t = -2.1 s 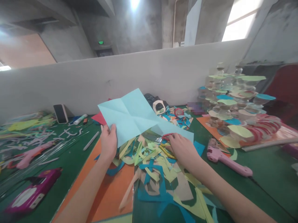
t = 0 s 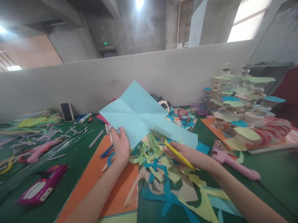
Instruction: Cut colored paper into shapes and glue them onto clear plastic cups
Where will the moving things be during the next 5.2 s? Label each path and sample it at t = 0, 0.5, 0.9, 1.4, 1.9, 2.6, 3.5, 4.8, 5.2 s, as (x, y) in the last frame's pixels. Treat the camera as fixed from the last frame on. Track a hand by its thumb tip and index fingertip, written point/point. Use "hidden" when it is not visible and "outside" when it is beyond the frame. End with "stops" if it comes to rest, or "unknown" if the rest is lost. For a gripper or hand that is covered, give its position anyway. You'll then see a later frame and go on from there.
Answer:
creased light blue paper sheet: (134, 113) (133, 113) (133, 114) (137, 114) (137, 115) (142, 116) (147, 117) (151, 117) (152, 118)
scissors with yellow and red handles: (170, 147) (169, 146) (169, 146) (168, 145) (168, 145) (169, 143) (169, 143) (170, 141) (170, 140)
left hand: (122, 127)/(121, 125) (123, 127)/(116, 123) (123, 127)/(117, 123) (127, 127)/(126, 127) (128, 128)/(125, 125) (131, 128)/(129, 127) (135, 128)/(134, 128) (138, 129)/(138, 128) (139, 129)/(139, 126)
right hand: (161, 151)/(170, 156) (162, 150)/(171, 156) (161, 150)/(172, 156) (161, 150)/(170, 155) (162, 150)/(170, 154) (162, 150)/(172, 154) (161, 146)/(171, 154) (160, 143)/(170, 151) (160, 143)/(171, 151)

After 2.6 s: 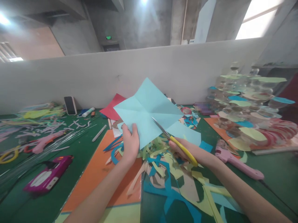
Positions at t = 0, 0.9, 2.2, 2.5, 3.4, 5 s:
creased light blue paper sheet: (147, 111) (152, 112) (156, 113) (157, 114) (157, 117) (161, 126)
scissors with yellow and red handles: (173, 139) (174, 139) (174, 138) (174, 136) (176, 135) (178, 134)
left hand: (135, 123)/(133, 122) (139, 123)/(138, 123) (143, 124)/(142, 123) (144, 124)/(143, 122) (146, 125)/(143, 120) (153, 129)/(151, 126)
right hand: (166, 146)/(175, 150) (165, 141)/(174, 151) (165, 139)/(174, 147) (165, 139)/(175, 147) (168, 134)/(174, 146) (169, 133)/(171, 142)

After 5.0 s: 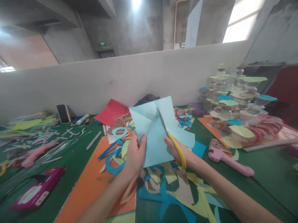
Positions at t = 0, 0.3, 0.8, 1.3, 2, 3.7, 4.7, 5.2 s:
creased light blue paper sheet: (154, 130) (156, 133) (155, 133) (153, 130) (151, 137) (140, 140) (151, 143) (154, 148)
left hand: (146, 134)/(144, 131) (147, 136)/(145, 133) (147, 135)/(147, 133) (144, 132)/(141, 128) (138, 117)/(136, 122) (128, 125)/(127, 126) (135, 129)/(134, 127) (136, 137)/(136, 132)

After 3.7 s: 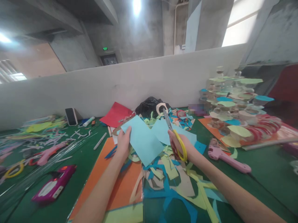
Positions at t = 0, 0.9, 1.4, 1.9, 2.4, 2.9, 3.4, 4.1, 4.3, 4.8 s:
creased light blue paper sheet: (143, 140) (154, 142) (157, 147) (160, 151) (161, 156) (161, 160) (150, 130) (135, 116) (142, 116) (147, 118)
scissors with yellow and red handles: (175, 134) (174, 133) (174, 134) (174, 134) (174, 135) (174, 136) (171, 139) (168, 145) stops
left hand: (132, 126)/(131, 127) (139, 129)/(138, 128) (140, 137)/(140, 132) (138, 135)/(136, 129) (144, 144)/(145, 140) (145, 153)/(145, 145) (139, 132)/(139, 131) (133, 127)/(131, 129) (138, 128)/(136, 130) (141, 129)/(140, 130)
right hand: (167, 131)/(172, 143) (164, 142)/(166, 141) unknown

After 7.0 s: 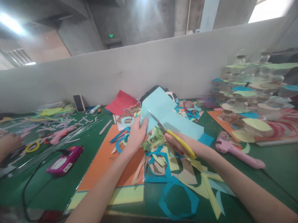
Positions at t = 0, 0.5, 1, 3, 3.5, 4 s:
creased light blue paper sheet: (156, 107) (157, 107) (161, 110) (176, 127) (173, 126) (96, 127)
scissors with yellow and red handles: (170, 133) (171, 133) (170, 133) (216, 113) (209, 115) (198, 119)
left hand: (149, 117)/(148, 122) (150, 118)/(149, 124) (154, 120)/(153, 125) (175, 130)/(172, 126) (171, 126)/(172, 121) (96, 127)/(92, 123)
right hand: (163, 135)/(175, 146) (162, 136)/(172, 145) (162, 133)/(170, 143) (219, 99)/(206, 113) (209, 101)/(199, 116) (196, 107)/(191, 120)

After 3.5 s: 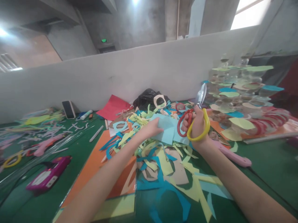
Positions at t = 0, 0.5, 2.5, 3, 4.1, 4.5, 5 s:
creased light blue paper sheet: (164, 129) (83, 136) (102, 142) stops
scissors with yellow and red handles: (197, 117) (187, 121) (189, 120) (184, 120) (184, 117) (181, 117) (173, 121)
light blue rectangular paper piece: (178, 129) (178, 129) (178, 129) (156, 123) (152, 117) (153, 124) (152, 133)
left hand: (163, 130)/(164, 124) (84, 135)/(81, 131) (141, 126)/(138, 118) (141, 118)/(141, 115) (132, 116)/(138, 112) (146, 123)/(145, 118) (147, 125)/(148, 124)
right hand: (196, 104)/(188, 118) (185, 110)/(181, 123) (185, 108)/(181, 123) (178, 111)/(177, 125) (170, 119)/(178, 123) (165, 120)/(175, 124) (162, 125)/(170, 129)

